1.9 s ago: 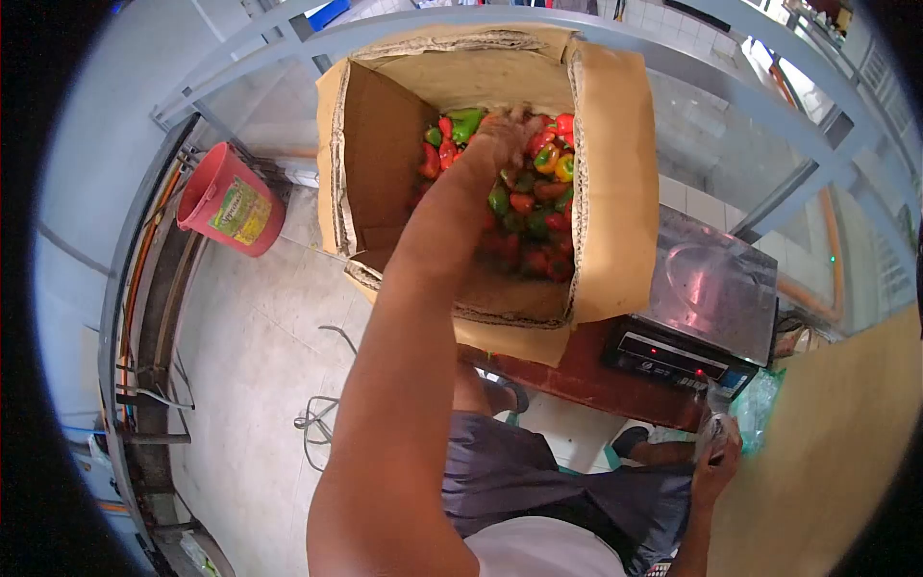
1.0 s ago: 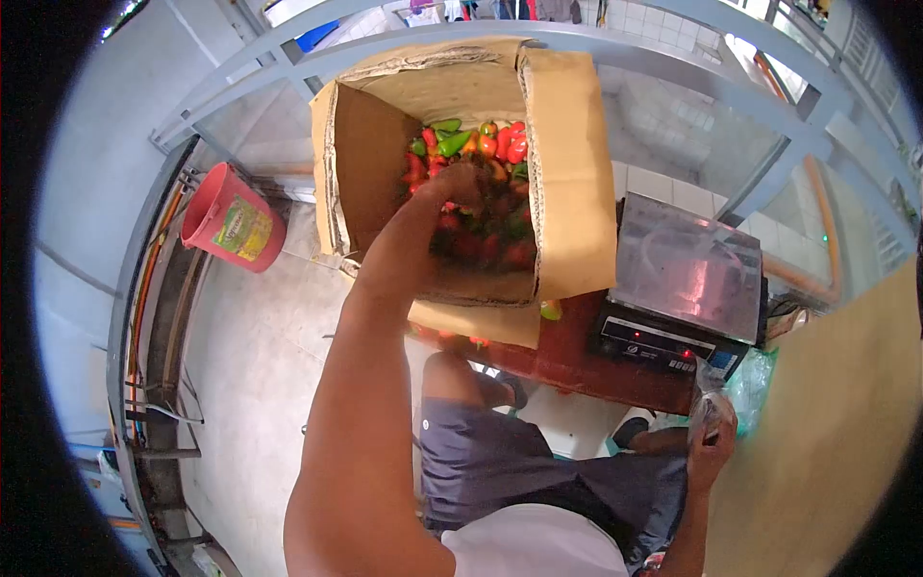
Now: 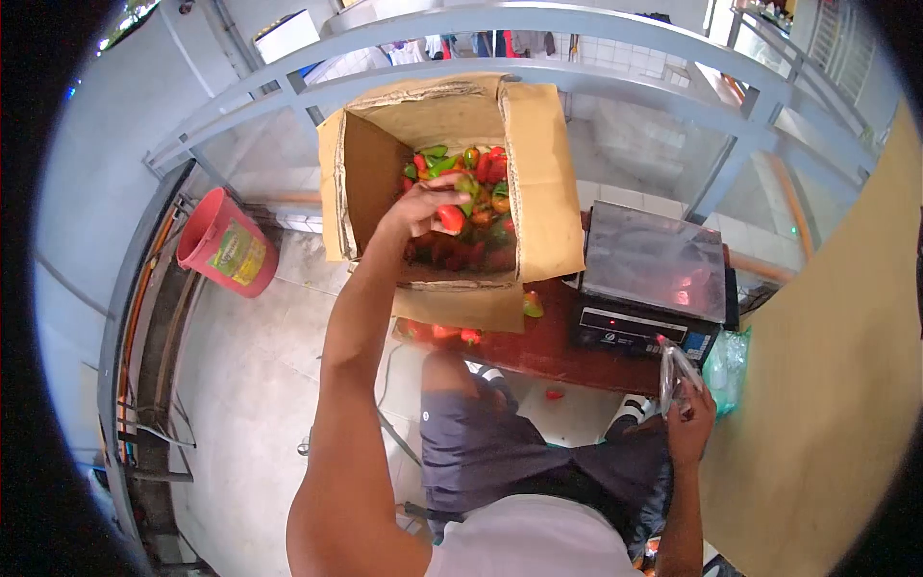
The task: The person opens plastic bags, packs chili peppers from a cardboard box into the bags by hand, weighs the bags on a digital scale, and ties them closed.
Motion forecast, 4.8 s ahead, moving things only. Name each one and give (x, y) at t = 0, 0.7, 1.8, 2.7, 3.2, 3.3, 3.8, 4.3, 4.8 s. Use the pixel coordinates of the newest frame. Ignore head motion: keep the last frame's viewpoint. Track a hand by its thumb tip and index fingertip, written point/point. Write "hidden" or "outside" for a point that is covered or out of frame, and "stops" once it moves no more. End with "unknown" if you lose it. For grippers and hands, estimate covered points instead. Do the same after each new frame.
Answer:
clear plastic bag: (676, 381) (597, 370) (593, 361) (646, 276) (631, 271) stops
handful of red and green peppers: (454, 208) (563, 369) (586, 362) (619, 288) (613, 266) stops
green chili pepper: hidden hidden hidden hidden hidden hidden hidden (453, 208) (595, 342)
left hand: (465, 197)/(465, 180) (582, 373)/(592, 349) (548, 352)/(551, 323) (423, 201)/(428, 194) (464, 244)/(478, 216) (468, 248)/(484, 217) (468, 253)/(475, 219) (449, 216)/(453, 192) (604, 347)/(603, 327)
right hand: (680, 411)/(689, 386) (588, 410)/(606, 365) (603, 379)/(619, 346) (671, 292)/(678, 232) (687, 310)/(694, 271) (715, 304)/(725, 266) outside outside outside

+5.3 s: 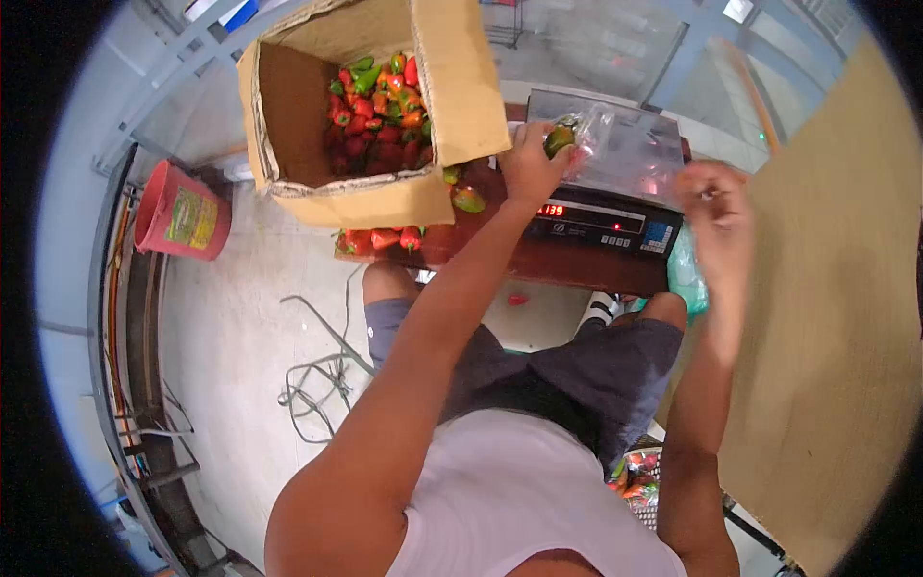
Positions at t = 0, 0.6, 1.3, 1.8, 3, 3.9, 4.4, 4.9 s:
clear plastic bag: (584, 134) (579, 141) (607, 154) (641, 167) (598, 258) (566, 491) (560, 494) (680, 431)
handful of red and green peppers: (559, 152) (570, 156) (597, 167) (611, 199) (581, 268) (544, 466) (555, 484) (665, 344)
green chili pepper: (558, 138) (559, 143) (577, 157) (575, 161) hidden hidden hidden hidden
left hand: (565, 147)/(548, 129) (555, 135)/(537, 122) (576, 160)/(570, 145) (583, 178)/(558, 131) (571, 240)/(574, 215) (751, 371)/(664, 357) (580, 438)/(585, 422) (620, 531)/(646, 507)
right hand: (689, 185)/(689, 174) (617, 143)/(618, 128) (618, 141)/(609, 114) (667, 163)/(653, 124) (642, 250)/(644, 239) (539, 485)/(480, 446) (544, 481)/(537, 476) (686, 468)/(711, 452)

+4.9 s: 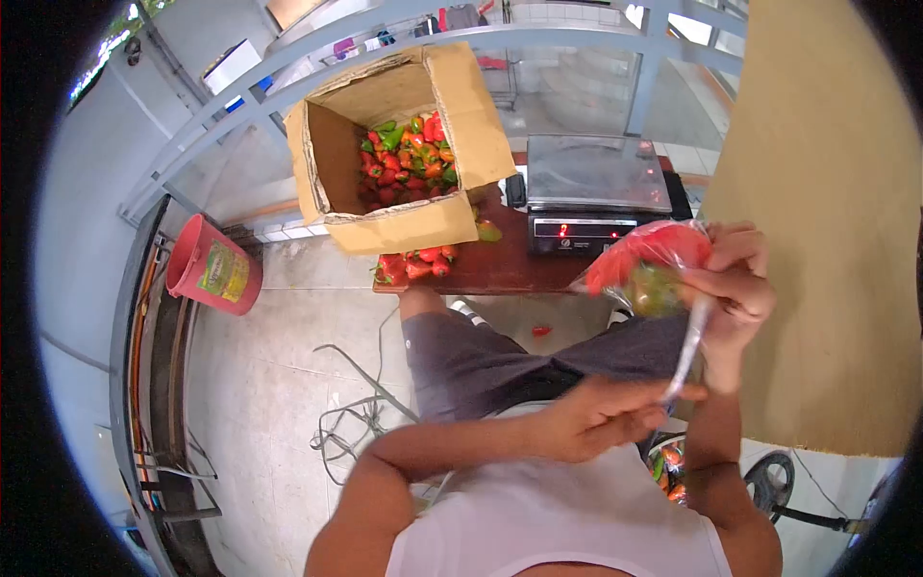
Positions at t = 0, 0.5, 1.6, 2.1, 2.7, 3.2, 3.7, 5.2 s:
clear plastic bag: (649, 271) (585, 309) (555, 306) (575, 292) (602, 304) (612, 301) (705, 371) hidden
handful of red and green peppers: (642, 260) (594, 319) hidden hidden hidden hidden (701, 366) hidden
left hand: (648, 423)/(667, 397) (591, 360)/(592, 348) (555, 313)/(556, 309) (582, 296)/(572, 281) (599, 305)/(599, 288) (602, 315)/(609, 297) (684, 381)/(692, 352) (526, 329)/(525, 322)
right hand: (670, 305)/(684, 286) (645, 304)/(640, 306) (569, 322)/(564, 269) (583, 291)/(580, 286) (606, 306)/(599, 302) (610, 311)/(611, 299) (733, 384)/(715, 369) (684, 262)/(691, 267)

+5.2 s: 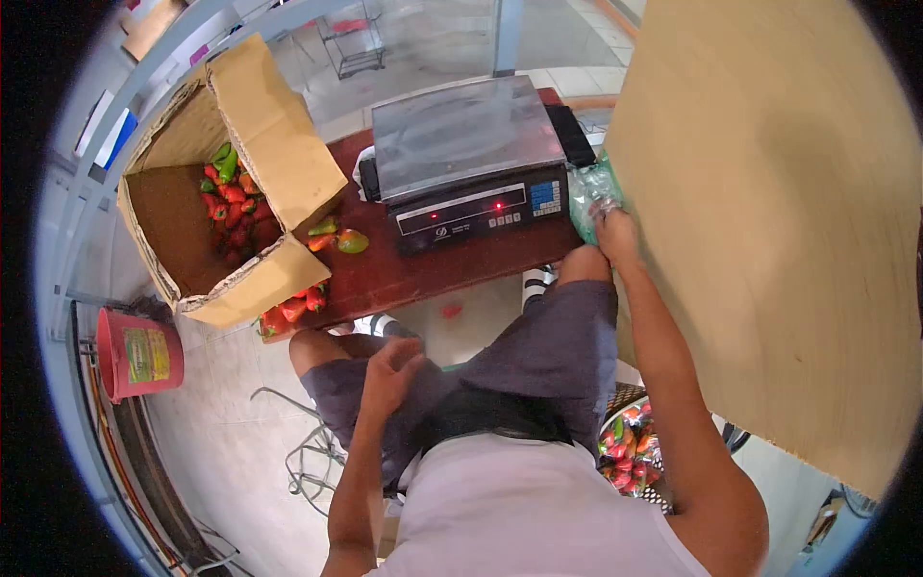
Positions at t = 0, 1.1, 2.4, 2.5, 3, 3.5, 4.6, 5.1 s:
clear plastic bag: (601, 211) (574, 292) (442, 369) (442, 367) (430, 362) (460, 391) (437, 382) (439, 365)
left hand: (420, 359)/(418, 348) (447, 327)/(435, 299) (368, 353)/(380, 364) (377, 350)/(373, 348) (473, 402)/(458, 394) (467, 415)/(465, 412) (419, 367)/(404, 343) (411, 360)/(401, 342)
right hand: (593, 215)/(603, 218) (585, 243)/(584, 240) (519, 358)/(523, 365) (515, 359)/(519, 366) (476, 381)/(474, 374) (475, 402)/(479, 393) (478, 399)/(468, 381) (463, 368)/(472, 345)

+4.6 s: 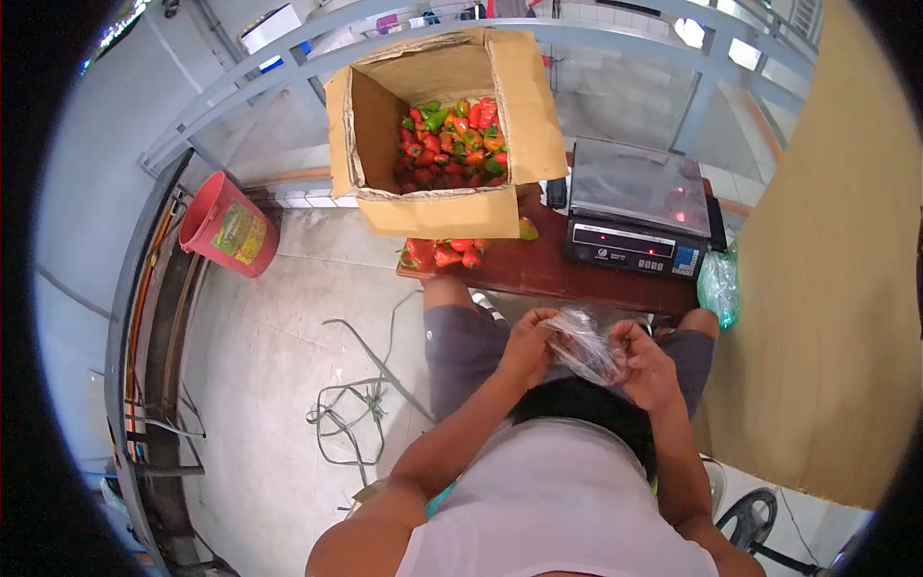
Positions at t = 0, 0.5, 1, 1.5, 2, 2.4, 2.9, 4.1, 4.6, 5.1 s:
clear plastic bag: (584, 343) (588, 334) (592, 335) (577, 310) (663, 304) (666, 297) (664, 295) (542, 69) (560, 104) (565, 128)
cardboard box of peppers: (438, 133) (438, 133) (438, 133) (438, 133) (438, 133) (438, 133) (438, 133) (441, 151) (450, 141) (448, 143)
left hand: (566, 332)/(559, 312) (564, 323)/(560, 308) (576, 328)/(579, 315) (575, 335)/(548, 338) (496, 164)/(502, 131) (499, 168)/(501, 146) (505, 178)/(513, 143) (523, 183)/(523, 146) (506, 180)/(523, 153) (487, 153)/(480, 134)
right hand: (622, 358)/(621, 341) (614, 336)/(624, 323) (617, 344)/(612, 321) (604, 322)/(597, 298) (684, 314)/(687, 304) (685, 304)/(688, 285) (682, 302)/(684, 284) (526, 91)/(545, 58) (537, 117)/(546, 104) (565, 169)/(579, 122)

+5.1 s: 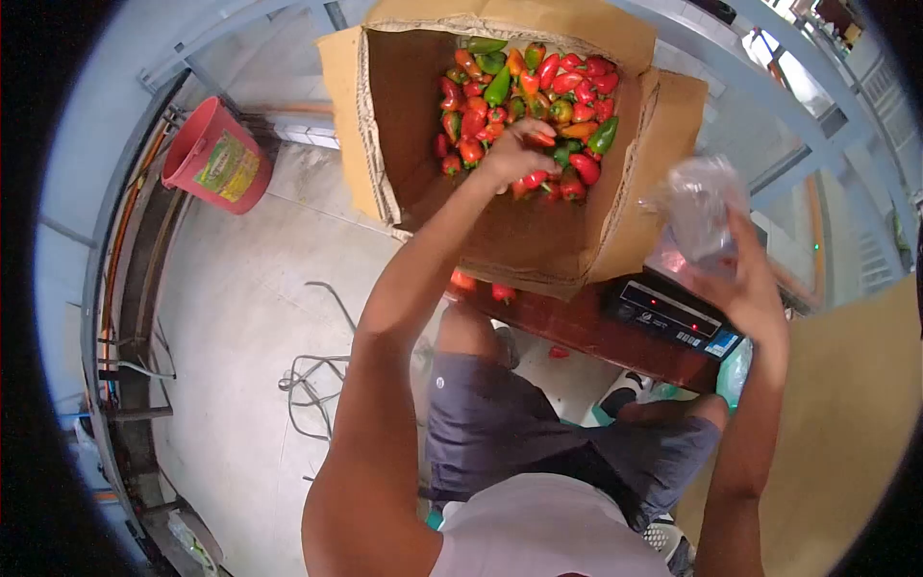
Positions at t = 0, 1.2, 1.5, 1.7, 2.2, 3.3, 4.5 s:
clear plastic bag: (699, 209) (662, 357) (649, 356) (653, 360) (650, 360) (669, 364) (681, 381)
handful of red peppers: (534, 177) (653, 363) (633, 351) (645, 362) (635, 364) (665, 368) (665, 412)
handful of orange-green peppers: hidden hidden hidden hidden (534, 174) (494, 253) (673, 400)
left hand: (556, 166)/(551, 135) (657, 367)/(660, 343) (569, 243)/(589, 231) (534, 194)/(522, 172) (550, 192)/(536, 180) (530, 194)/(531, 194) (678, 393)/(685, 374)
right hand: (684, 275)/(715, 204) (658, 379)/(678, 346) (660, 380)/(685, 344) (654, 384)/(680, 342) (655, 384)/(680, 339) (663, 384)/(690, 347) (773, 355)/(772, 337)

